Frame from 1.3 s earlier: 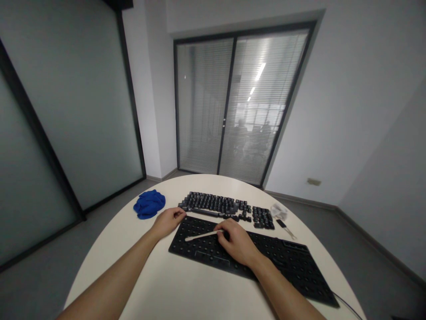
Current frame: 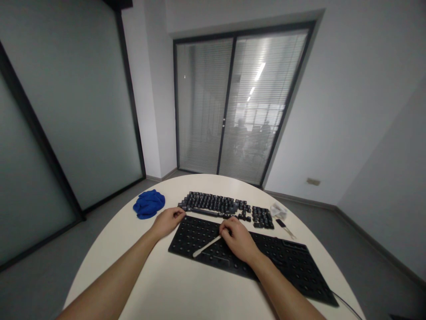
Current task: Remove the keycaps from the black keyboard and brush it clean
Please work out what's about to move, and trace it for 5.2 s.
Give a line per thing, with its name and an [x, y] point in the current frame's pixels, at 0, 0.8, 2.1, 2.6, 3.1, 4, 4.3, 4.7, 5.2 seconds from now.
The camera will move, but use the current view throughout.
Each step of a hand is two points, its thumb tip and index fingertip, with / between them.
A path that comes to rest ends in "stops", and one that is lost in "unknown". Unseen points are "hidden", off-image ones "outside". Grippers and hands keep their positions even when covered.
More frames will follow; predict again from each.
white toothbrush: [209, 244] [206, 231] [207, 222] [207, 227] [207, 230] [208, 242] [207, 245] [206, 249] [208, 242]
right hand: [224, 229]/[220, 235] [219, 225]/[217, 225] [221, 224]/[215, 223] [222, 226]/[216, 226] [223, 230]/[217, 230] [224, 233]/[220, 235] [224, 235]/[219, 236] [223, 237]/[217, 238] [224, 232]/[219, 235]

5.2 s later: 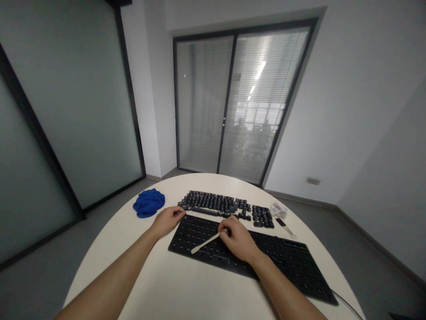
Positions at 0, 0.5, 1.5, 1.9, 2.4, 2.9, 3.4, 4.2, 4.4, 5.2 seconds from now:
white toothbrush: [208, 241] [210, 230] [211, 223] [212, 221] [212, 220] [212, 219] [211, 218] [208, 221] [207, 221] [207, 224]
right hand: [224, 231]/[219, 234] [226, 224]/[223, 228] [224, 219]/[220, 221] [224, 219]/[220, 221] [224, 219]/[220, 220] [225, 219]/[220, 220] [224, 219]/[219, 219] [219, 224]/[214, 223] [219, 226]/[213, 224] [217, 227]/[211, 225]

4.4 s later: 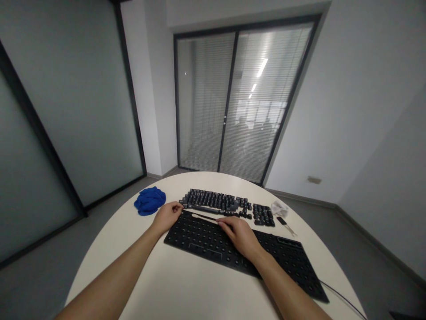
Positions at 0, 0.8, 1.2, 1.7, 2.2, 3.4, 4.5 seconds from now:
white toothbrush: [208, 219] [208, 222] [208, 223] [205, 227] [200, 236] [200, 238] [209, 220]
right hand: [220, 223]/[214, 221] [218, 225]/[212, 223] [216, 228]/[211, 224] [214, 233]/[206, 226] [212, 241]/[203, 235] [211, 241]/[202, 237] [217, 226]/[209, 220]

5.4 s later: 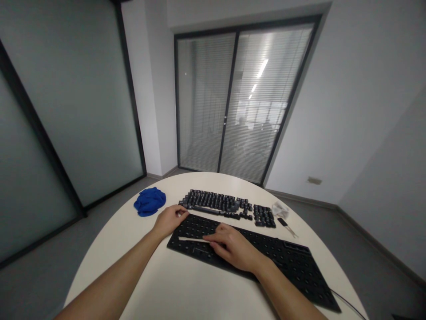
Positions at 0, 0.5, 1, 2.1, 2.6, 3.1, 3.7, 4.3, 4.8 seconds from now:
white toothbrush: [198, 240] [203, 233] [209, 222] [211, 222] [209, 222] [207, 225] [206, 228] [203, 233] [202, 235]
right hand: [212, 243]/[201, 239] [214, 238]/[205, 233] [218, 228]/[210, 222] [219, 227]/[211, 221] [218, 229]/[211, 224] [217, 230]/[210, 226] [216, 234]/[208, 229] [215, 239]/[206, 234] [215, 241]/[205, 235]

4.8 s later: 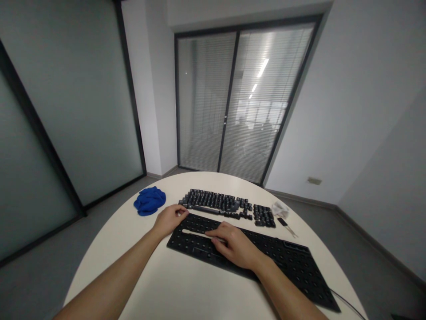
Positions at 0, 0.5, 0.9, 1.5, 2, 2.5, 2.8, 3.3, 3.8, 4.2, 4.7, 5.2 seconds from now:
white toothbrush: [202, 235] [200, 239] [200, 241] [200, 244] [201, 251] [201, 248] [202, 241] [203, 238] [205, 233] [207, 230] [209, 226] [212, 223]
right hand: [215, 240]/[205, 235] [214, 245]/[204, 239] [214, 246]/[203, 241] [214, 247]/[202, 243] [215, 251]/[203, 249] [216, 249]/[204, 246] [217, 244]/[205, 241] [218, 242]/[207, 239] [219, 237]/[209, 233] [219, 234]/[211, 230] [220, 230]/[213, 227] [221, 226]/[215, 224]

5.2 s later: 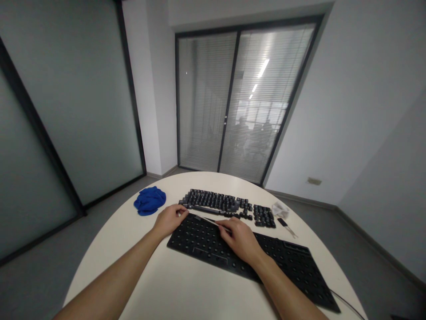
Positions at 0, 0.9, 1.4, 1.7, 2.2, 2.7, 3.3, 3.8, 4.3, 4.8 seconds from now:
right hand: [221, 227]/[215, 224] [223, 224]/[218, 221] [223, 225]/[218, 221] [223, 226]/[217, 221] [223, 227]/[216, 222] [222, 227]/[215, 223] [221, 228]/[214, 223] [220, 230]/[213, 225] [219, 232]/[212, 228] [218, 235]/[210, 230]

